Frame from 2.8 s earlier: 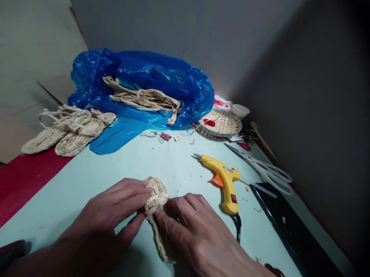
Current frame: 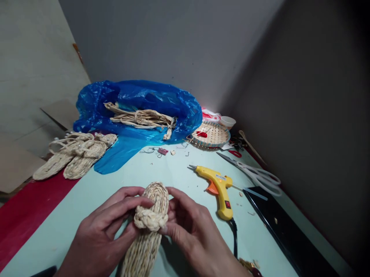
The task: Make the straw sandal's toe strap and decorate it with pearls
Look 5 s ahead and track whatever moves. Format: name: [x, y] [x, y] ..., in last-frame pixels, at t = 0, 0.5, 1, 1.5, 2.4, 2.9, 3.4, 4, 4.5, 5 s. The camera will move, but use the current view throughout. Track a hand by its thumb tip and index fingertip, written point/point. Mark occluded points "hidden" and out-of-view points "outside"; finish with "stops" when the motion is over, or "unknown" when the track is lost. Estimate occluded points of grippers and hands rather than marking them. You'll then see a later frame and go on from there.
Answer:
woven straw sandal with braided strap: [147, 231] [146, 239] [147, 242] [152, 241] [161, 233] [166, 243] [165, 246] [166, 255] [168, 260] [175, 242]
left hand: [138, 213]/[148, 207] [138, 219]/[158, 216] [141, 225]/[160, 222] [147, 229]/[165, 215] [152, 210]/[155, 208] unknown
right hand: [156, 222]/[158, 190] [186, 211]/[171, 194] [161, 250]/[147, 227] [161, 249]/[162, 240] [166, 232]/[173, 216] [174, 221]/[176, 232] [166, 242]/[179, 214] [163, 241]/[169, 233] [165, 231]/[167, 238] [182, 205]/[181, 212]

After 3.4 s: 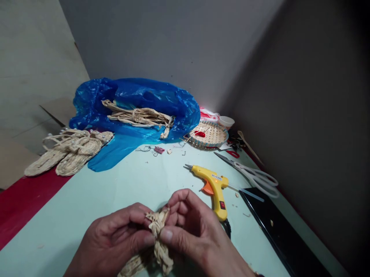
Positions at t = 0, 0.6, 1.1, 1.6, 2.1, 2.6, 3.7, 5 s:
woven straw sandal with braided strap: [151, 246] [152, 256] [155, 261] [163, 242] [170, 243] [166, 248] [162, 247] [160, 256]
left hand: [162, 229]/[153, 231] [170, 234]/[155, 222] [170, 243]/[155, 222] [172, 217]/[171, 216] [183, 222]/[177, 200] [181, 217]/[171, 214] [167, 211]/[162, 223] [174, 225]/[162, 215]
right hand: [151, 242]/[169, 213] [150, 241]/[158, 233] [152, 230]/[155, 238] [172, 204]/[172, 211] [173, 207]/[173, 213] [174, 213]/[178, 212] [178, 234]/[179, 244] [177, 237]/[169, 245]

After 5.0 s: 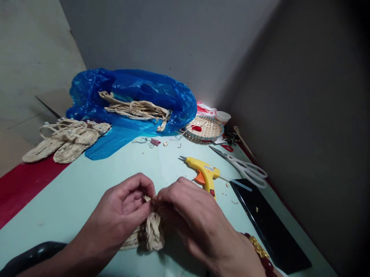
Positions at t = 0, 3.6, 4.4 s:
woven straw sandal with braided strap: [149, 231] [154, 220] [153, 223]
white-handled scissors: [240, 165] [205, 226] hidden
left hand: [164, 206]/[154, 198] [158, 195]/[154, 193] [159, 197]/[156, 196]
right hand: [165, 215]/[158, 221] [222, 269]/[205, 223] unknown

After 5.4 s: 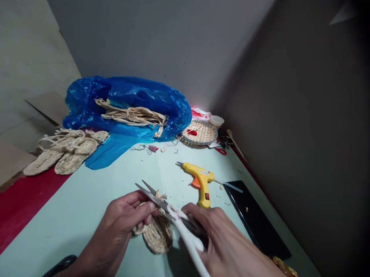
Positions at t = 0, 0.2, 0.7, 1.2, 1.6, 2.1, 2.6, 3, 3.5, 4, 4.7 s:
woven straw sandal with braided strap: [155, 230] [153, 229] [156, 226] [150, 226] [146, 228] [137, 224] [131, 231] [134, 237] [138, 240] [144, 247] [142, 219]
white-handled scissors: [179, 222] [179, 221] [227, 169] [223, 161] stops
left hand: [159, 200]/[160, 202] [160, 198]/[158, 202] [162, 202]/[155, 199] [157, 200]/[153, 203] [154, 201]/[147, 202] [148, 198]/[142, 205] [147, 202]/[138, 202] [146, 205]/[148, 206] [141, 205]/[140, 213] [146, 240]/[144, 230] [141, 216]/[152, 224]
right hand: [193, 238]/[189, 236] [185, 227]/[190, 241] [237, 171]/[227, 168] [224, 163]/[225, 157] [174, 231]/[176, 224] [185, 207]/[177, 206] [144, 223]/[136, 211] [151, 210]/[144, 211] [150, 213]/[145, 215] [156, 218]/[146, 214] [157, 216]/[147, 210]

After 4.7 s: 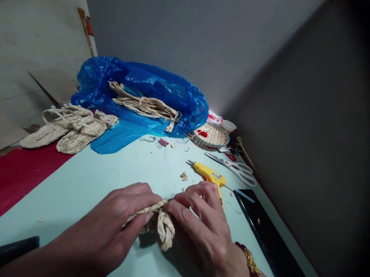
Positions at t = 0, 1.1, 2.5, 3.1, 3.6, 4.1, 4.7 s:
woven straw sandal with braided strap: [155, 215] [158, 219] [159, 193] [157, 198] [154, 200] [153, 200] [159, 199]
left hand: [152, 212]/[163, 223] [155, 214]/[174, 221] [156, 192]/[161, 194] [155, 186]/[156, 187] [155, 190]/[153, 187] [152, 195]/[154, 191] [160, 182]/[155, 184]
right hand: [175, 215]/[163, 206] [172, 208]/[167, 212] [176, 198]/[172, 210] [185, 186]/[177, 176] [175, 200]/[166, 193] [177, 202]/[172, 200] [185, 192]/[180, 190]

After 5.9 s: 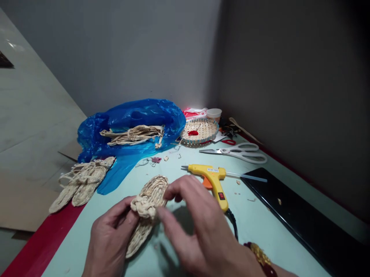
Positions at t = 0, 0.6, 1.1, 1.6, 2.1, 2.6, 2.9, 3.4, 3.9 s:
woven straw sandal with braided strap: [146, 213] [150, 218] [148, 223] [141, 218] [138, 211] [147, 216] [147, 215] [147, 219] [148, 213]
left hand: [149, 207]/[146, 199] [156, 212]/[160, 201] [152, 211]/[148, 213] [148, 203]/[140, 206] [135, 199]/[133, 201] [147, 216]/[151, 224] [147, 213]/[148, 219] [152, 207]/[151, 202] [146, 208]/[146, 199]
right hand: [166, 204]/[163, 204] [171, 193]/[163, 185] [164, 189]/[156, 186] [149, 215]/[158, 231] [161, 199]/[169, 215] [153, 227]/[152, 229] [153, 221]/[147, 221] [156, 220]/[149, 214] [155, 220]/[151, 214]

